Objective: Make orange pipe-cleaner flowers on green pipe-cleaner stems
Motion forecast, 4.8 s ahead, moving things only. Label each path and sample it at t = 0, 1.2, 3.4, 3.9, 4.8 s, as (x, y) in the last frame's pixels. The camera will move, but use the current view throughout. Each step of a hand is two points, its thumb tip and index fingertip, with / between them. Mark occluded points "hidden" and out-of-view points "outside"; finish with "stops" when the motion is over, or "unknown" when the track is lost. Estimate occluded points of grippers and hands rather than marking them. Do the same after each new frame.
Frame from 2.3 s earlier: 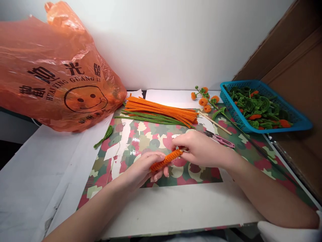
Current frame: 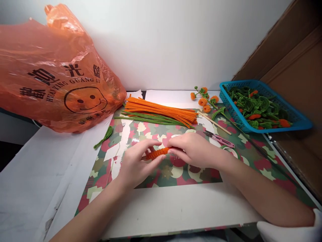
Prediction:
wooden stick wrapped with orange pipe cleaner: (160, 153) (167, 157) (166, 151) (178, 145) (175, 151)
left hand: (164, 154)/(163, 146) (168, 157)/(170, 166) (151, 182)/(151, 160) (177, 145)/(167, 159) (168, 152)/(167, 153)
right hand: (170, 150)/(176, 155) (171, 156)/(180, 161) (176, 148)/(184, 154) (181, 146)/(187, 151) (176, 153)/(186, 160)

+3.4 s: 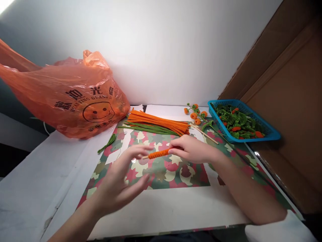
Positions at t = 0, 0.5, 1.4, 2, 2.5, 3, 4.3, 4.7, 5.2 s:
wooden stick wrapped with orange pipe cleaner: (160, 154) (170, 150) (168, 155) (165, 158) (162, 158) (162, 158) (164, 158) (174, 160) (171, 157)
left hand: (146, 177)/(148, 159) (169, 149)/(161, 161) (162, 156)/(161, 158) (165, 155)/(160, 167) (167, 156)/(168, 164) (167, 156)/(168, 163) (163, 159)/(164, 156) (161, 155)/(165, 155) (158, 152)/(159, 154)
right hand: (169, 151)/(176, 157) (173, 150)/(178, 155) (169, 156)/(177, 163) (175, 158)/(176, 162) (174, 157)/(176, 163) (169, 158)/(174, 161) (167, 154)/(174, 164) (170, 156)/(173, 171) (162, 153)/(167, 161)

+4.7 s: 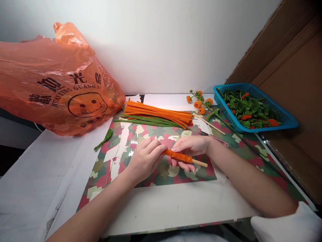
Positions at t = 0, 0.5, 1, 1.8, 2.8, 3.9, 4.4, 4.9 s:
wooden stick wrapped with orange pipe cleaner: (178, 156) (175, 153) (173, 153) (164, 150) (163, 146) (164, 148) (166, 146) (172, 149)
left hand: (163, 151)/(167, 150) (159, 148)/(161, 150) (158, 147)/(164, 142) (161, 140)/(162, 144) (160, 143)/(159, 144) (159, 143)/(159, 144) (155, 141)/(156, 139) (154, 144)/(157, 143)
right hand: (173, 152)/(177, 168) (163, 150)/(170, 158) (165, 148)/(167, 157) (162, 151)/(163, 152) (162, 136)/(159, 152) (163, 147)/(162, 156) (164, 148)/(166, 155) (171, 147)/(170, 155)

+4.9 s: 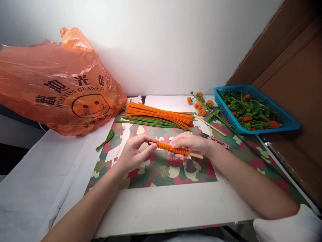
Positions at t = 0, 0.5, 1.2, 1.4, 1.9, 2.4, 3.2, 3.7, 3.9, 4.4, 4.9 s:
wooden stick wrapped with orange pipe cleaner: (173, 149) (169, 149) (171, 150) (170, 149) (170, 151) (163, 153) stops
left hand: (154, 145)/(157, 144) (155, 145)/(156, 145) (156, 145)/(157, 146) (155, 144)/(156, 146) (156, 150)/(160, 152) (165, 154)/(168, 156) (164, 156)/(165, 155) (162, 155)/(163, 155) (166, 155)/(166, 155) stops
right hand: (171, 147)/(171, 156) (171, 152)/(174, 157) (170, 151)/(175, 158) (168, 151)/(174, 158) (172, 148)/(176, 158) (168, 153)/(174, 161) (168, 153)/(176, 160) (166, 152)/(171, 160) stops

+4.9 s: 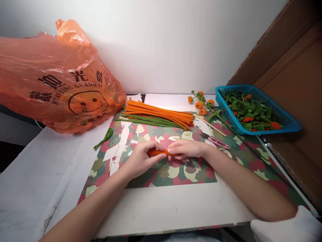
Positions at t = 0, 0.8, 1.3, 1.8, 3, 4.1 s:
left hand: (166, 154)/(165, 155) (164, 155)/(164, 156) (163, 154)/(162, 159) (162, 155)/(163, 161) (166, 152)/(159, 162) (166, 150)/(157, 161)
right hand: (166, 151)/(171, 160) (166, 152)/(175, 161) (166, 154)/(177, 158) (170, 160)/(173, 165) (180, 147)/(191, 153) (177, 145)/(184, 153)

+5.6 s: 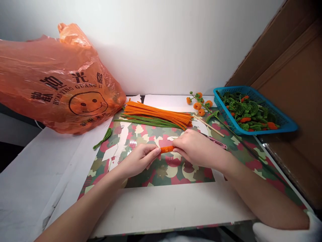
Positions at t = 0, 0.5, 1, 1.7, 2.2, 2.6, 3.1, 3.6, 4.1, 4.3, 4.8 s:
wooden stick wrapped with orange pipe cleaner: (166, 149) (166, 149) (167, 153) (170, 151) (165, 149) (165, 147) (175, 160) (174, 161) (168, 160) (168, 161) (162, 151)
left hand: (161, 149)/(156, 162) (159, 150)/(158, 153) (164, 152)/(154, 164) (160, 151)/(159, 153) (162, 150)/(154, 160) (161, 149)/(158, 158) (161, 153)/(161, 156) (164, 159)/(160, 161) (165, 161)/(158, 168) (165, 162)/(158, 169) (155, 142)/(164, 140)
right hand: (174, 148)/(182, 153) (173, 148)/(181, 158) (171, 152)/(177, 156) (169, 146)/(175, 160) (167, 150)/(173, 154) (165, 148)/(173, 155) (170, 159)/(174, 164) (167, 166)/(178, 169) (171, 163)/(181, 170) (172, 162)/(181, 169) (157, 144)/(158, 156)

